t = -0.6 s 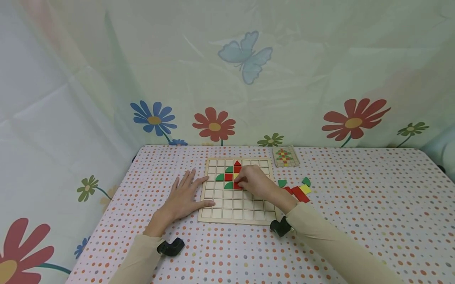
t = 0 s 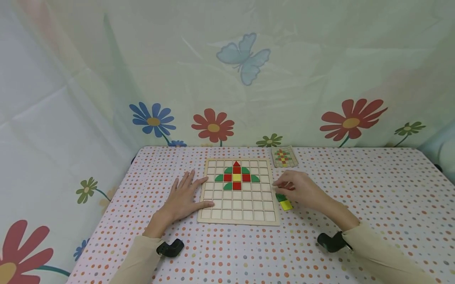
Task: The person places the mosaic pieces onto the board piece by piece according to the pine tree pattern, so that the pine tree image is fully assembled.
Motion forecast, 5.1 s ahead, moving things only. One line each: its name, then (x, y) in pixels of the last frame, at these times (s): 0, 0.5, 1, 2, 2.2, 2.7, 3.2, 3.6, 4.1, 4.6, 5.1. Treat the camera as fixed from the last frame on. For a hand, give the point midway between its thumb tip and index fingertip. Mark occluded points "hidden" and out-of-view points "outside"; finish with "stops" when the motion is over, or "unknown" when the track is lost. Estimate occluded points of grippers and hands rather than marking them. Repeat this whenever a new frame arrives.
green quarter-circle tile: (306, 181) (306, 181) (306, 178) (295, 176) (277, 179) (248, 185) stops
right hand: (285, 189) (316, 182) (314, 180) (303, 178) (286, 180) (256, 184) (255, 185) (255, 185) (255, 185) (256, 188) (281, 190)

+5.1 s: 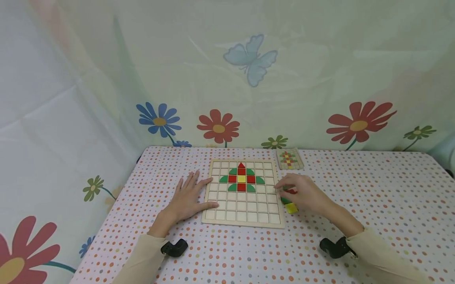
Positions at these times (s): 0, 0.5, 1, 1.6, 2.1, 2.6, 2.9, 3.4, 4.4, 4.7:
green quarter-circle tile: (286, 186) (286, 186) (288, 185) (287, 184) (286, 183) (251, 182) (232, 187) (222, 195) stops
right hand: (286, 192) (295, 187) (294, 186) (295, 187) (293, 187) (260, 186) (243, 187) (232, 192) stops

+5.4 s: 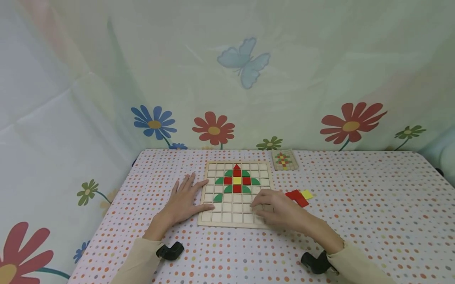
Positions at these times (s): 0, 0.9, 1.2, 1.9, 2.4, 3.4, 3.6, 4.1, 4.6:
red square tile: (290, 195) (290, 195) (288, 198) (288, 196) (288, 197) (237, 192) (229, 194) (226, 197) (226, 197)
right hand: (263, 211) (296, 201) (296, 201) (296, 199) (296, 201) (245, 191) (238, 192) (235, 195) (234, 196)

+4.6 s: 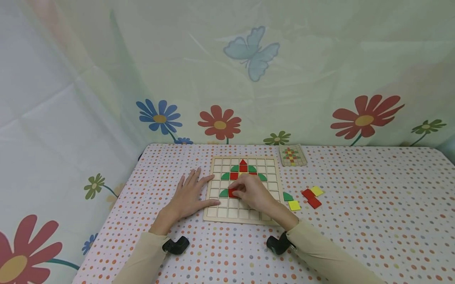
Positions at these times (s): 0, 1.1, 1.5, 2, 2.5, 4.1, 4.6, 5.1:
right hand: (241, 192) (241, 192) (241, 193) (264, 199) (313, 206) (300, 208) (301, 209) (304, 209)

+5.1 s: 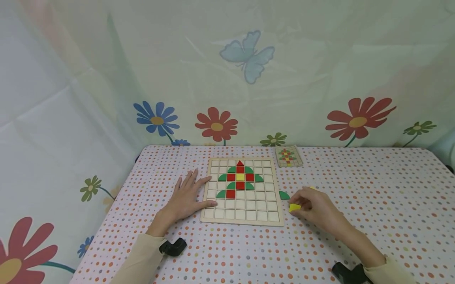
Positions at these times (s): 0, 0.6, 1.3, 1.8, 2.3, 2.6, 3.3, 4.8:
yellow square tile: (294, 207) (269, 195) (240, 194) stops
right hand: (300, 210) (275, 197) (248, 192) (248, 193) (248, 192) (248, 192) (248, 193) (316, 205)

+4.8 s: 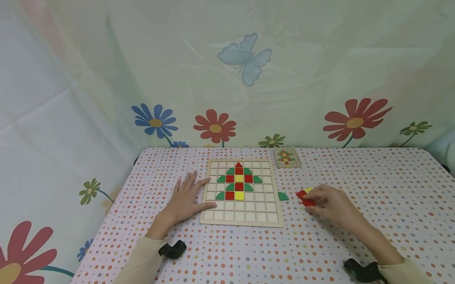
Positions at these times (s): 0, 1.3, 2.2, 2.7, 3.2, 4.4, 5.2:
red square tile: (309, 203) (309, 203) (270, 191) (254, 191) (251, 195) stops
right hand: (315, 205) (317, 205) (279, 189) (264, 190) (259, 193) (257, 195) (259, 198)

